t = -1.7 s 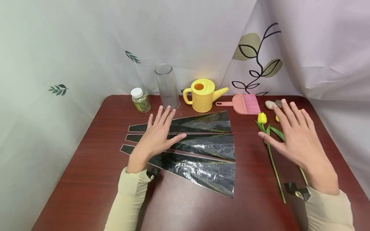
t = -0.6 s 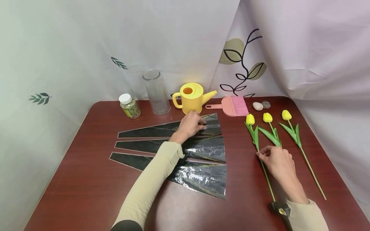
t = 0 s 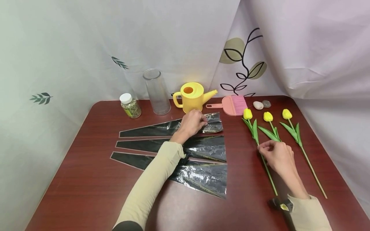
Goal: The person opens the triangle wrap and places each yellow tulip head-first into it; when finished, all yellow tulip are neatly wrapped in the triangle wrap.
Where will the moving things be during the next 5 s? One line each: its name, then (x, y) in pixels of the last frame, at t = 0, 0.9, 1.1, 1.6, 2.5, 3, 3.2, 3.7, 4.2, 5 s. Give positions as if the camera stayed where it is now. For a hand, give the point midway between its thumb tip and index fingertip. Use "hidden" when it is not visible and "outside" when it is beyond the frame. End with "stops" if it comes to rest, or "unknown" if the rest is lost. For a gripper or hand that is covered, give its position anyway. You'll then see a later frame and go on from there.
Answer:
yellow tulip: (257, 142) (257, 127) (273, 123) (271, 123) (224, 125) (224, 124) (224, 124) (224, 124) (211, 124) (205, 124)
right hand: (261, 148) (256, 130) (265, 124) (262, 120) (222, 126) (243, 118) (243, 121) (243, 122) (230, 125) (221, 125)

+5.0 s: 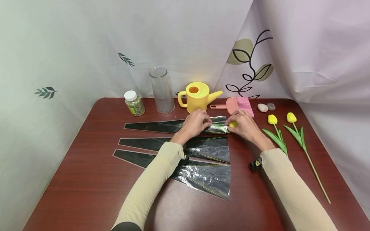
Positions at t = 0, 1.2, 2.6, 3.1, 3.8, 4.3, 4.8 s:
yellow tulip: (210, 124) (210, 128) (207, 126) (207, 126) (196, 126) stops
black triangular plastic wrap: (188, 147) (188, 147) (188, 147) (188, 147) (188, 147) (188, 147) (179, 149)
left hand: (210, 125) (210, 125) (210, 123) (210, 123) (211, 125) (213, 147) (214, 150)
right hand: (226, 126) (239, 129) (225, 124) (225, 126) (258, 129) (288, 148) (292, 160)

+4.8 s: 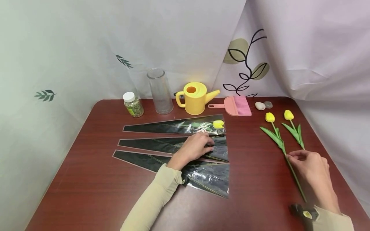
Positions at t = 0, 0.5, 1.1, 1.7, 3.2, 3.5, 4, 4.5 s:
yellow tulip: (283, 148) (283, 149) (283, 149) (277, 144) (246, 146) (236, 147) stops
right hand: (290, 157) (288, 159) (287, 158) (282, 152) (240, 147) (230, 150) (245, 144) (259, 145)

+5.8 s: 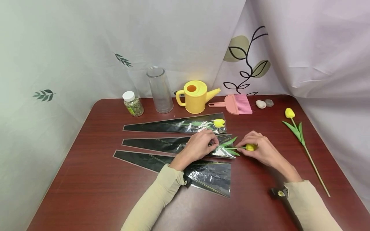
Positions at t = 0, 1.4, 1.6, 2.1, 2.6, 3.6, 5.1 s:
yellow tulip: (221, 148) (214, 147) (215, 148) (215, 147) (210, 148) (200, 151) (200, 151)
black triangular plastic wrap: (187, 172) (187, 172) (187, 172) (187, 172) (187, 172) (187, 172) (175, 168)
left hand: (216, 146) (215, 145) (216, 145) (215, 145) (215, 145) (216, 145) (220, 181)
right hand: (237, 151) (241, 144) (249, 145) (247, 150) (238, 150) (258, 147) (310, 155)

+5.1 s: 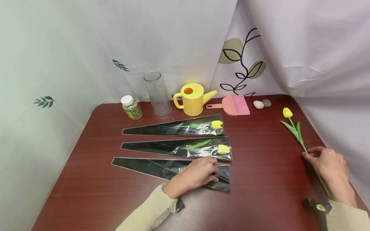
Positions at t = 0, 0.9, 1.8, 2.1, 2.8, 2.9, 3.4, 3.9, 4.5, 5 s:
yellow tulip: (302, 144) (302, 144) (300, 140) (298, 139) (298, 153) (297, 156) (298, 169) (290, 174) (240, 171) (237, 171)
left hand: (218, 182) (221, 176) (222, 177) (222, 177) (222, 176) stops
right hand: (308, 154) (308, 152) (305, 149) (302, 149) (294, 159) (292, 161) (284, 170) (277, 177) (235, 177) (247, 175)

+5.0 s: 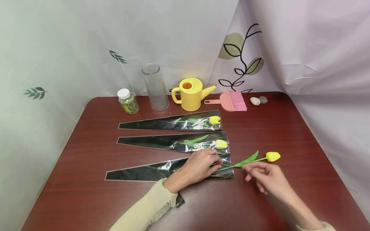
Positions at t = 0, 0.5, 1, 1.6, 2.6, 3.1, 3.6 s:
yellow tulip: (235, 166) (236, 166) (235, 167) (221, 169) (218, 170) stops
right hand: (245, 170) (264, 161) (263, 162) (247, 173) (237, 176) (250, 173) (254, 176)

